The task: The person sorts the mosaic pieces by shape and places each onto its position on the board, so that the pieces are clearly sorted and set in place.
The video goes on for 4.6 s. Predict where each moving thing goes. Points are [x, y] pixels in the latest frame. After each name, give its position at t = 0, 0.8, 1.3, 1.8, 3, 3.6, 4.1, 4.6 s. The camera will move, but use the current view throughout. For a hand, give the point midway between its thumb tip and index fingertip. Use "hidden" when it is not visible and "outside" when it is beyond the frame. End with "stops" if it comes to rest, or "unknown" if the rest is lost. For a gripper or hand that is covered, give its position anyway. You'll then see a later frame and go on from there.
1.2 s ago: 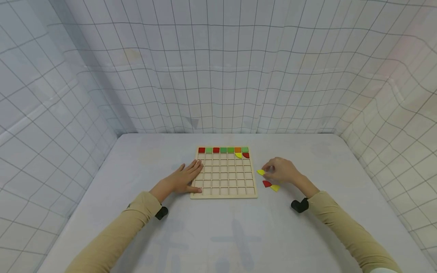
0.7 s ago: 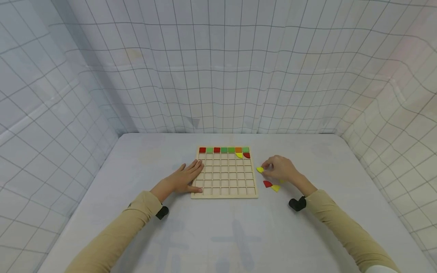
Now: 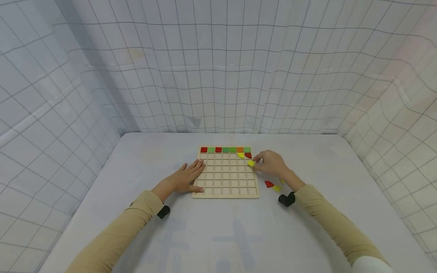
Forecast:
yellow quarter-circle mosaic piece: [251, 163] [237, 157] [234, 156] stops
right hand: [246, 165] [232, 158] [230, 157] [229, 156] [227, 155] [228, 154] [232, 153] [240, 155]

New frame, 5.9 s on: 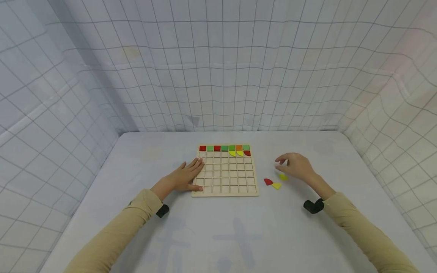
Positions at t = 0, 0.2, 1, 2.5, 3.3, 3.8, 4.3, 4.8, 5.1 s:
yellow quarter-circle mosaic piece: [283, 177] [283, 177] [283, 177] [283, 180] [285, 180] [284, 177] [276, 168] [267, 161] [260, 158]
right hand: [268, 165] [272, 166] [277, 175] [277, 181] [281, 180] [280, 178] [272, 169] [261, 163] [254, 160]

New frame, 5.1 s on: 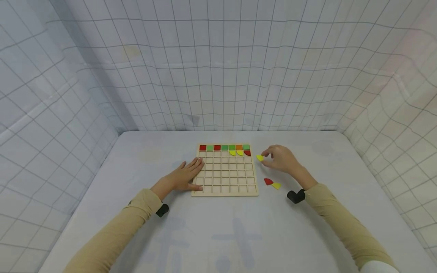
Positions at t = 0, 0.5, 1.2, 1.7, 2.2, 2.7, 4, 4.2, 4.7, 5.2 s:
yellow quarter-circle mosaic piece: [260, 158] [248, 155] [237, 153] [230, 153] [226, 152] stops
right hand: [254, 160] [243, 156] [232, 154] [224, 154] [220, 154] [219, 154] [219, 153] [221, 152] [227, 151] [238, 153]

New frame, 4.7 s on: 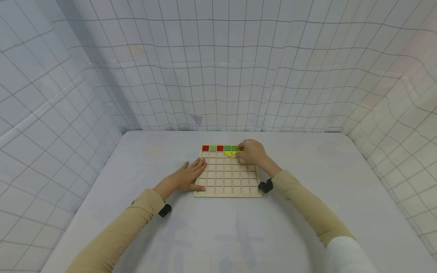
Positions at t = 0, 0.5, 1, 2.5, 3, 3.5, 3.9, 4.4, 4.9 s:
yellow quarter-circle mosaic piece: hidden hidden [280, 187] [280, 187] [280, 185] [282, 176] stops
right hand: [230, 152] [241, 154] [252, 158] [272, 181] [272, 185] [276, 176] stops

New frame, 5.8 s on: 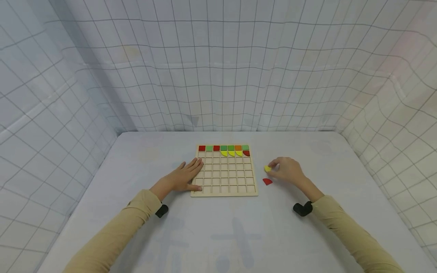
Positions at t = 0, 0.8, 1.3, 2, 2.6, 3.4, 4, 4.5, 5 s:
yellow quarter-circle mosaic piece: [268, 168] [249, 161] [236, 156] [223, 154] [218, 153] stops
right hand: [261, 170] [242, 162] [229, 158] [217, 155] [212, 154] [210, 154] [210, 154] [212, 153] [218, 152]

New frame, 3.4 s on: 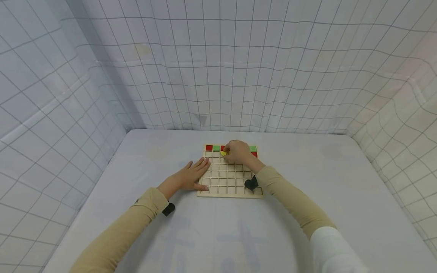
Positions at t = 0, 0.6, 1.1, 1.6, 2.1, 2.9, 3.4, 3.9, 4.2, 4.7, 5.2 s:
right hand: [217, 154] [218, 153] [219, 153] [225, 152] [236, 149] [259, 154] [267, 164] [269, 174] [267, 179] [266, 183] [271, 182]

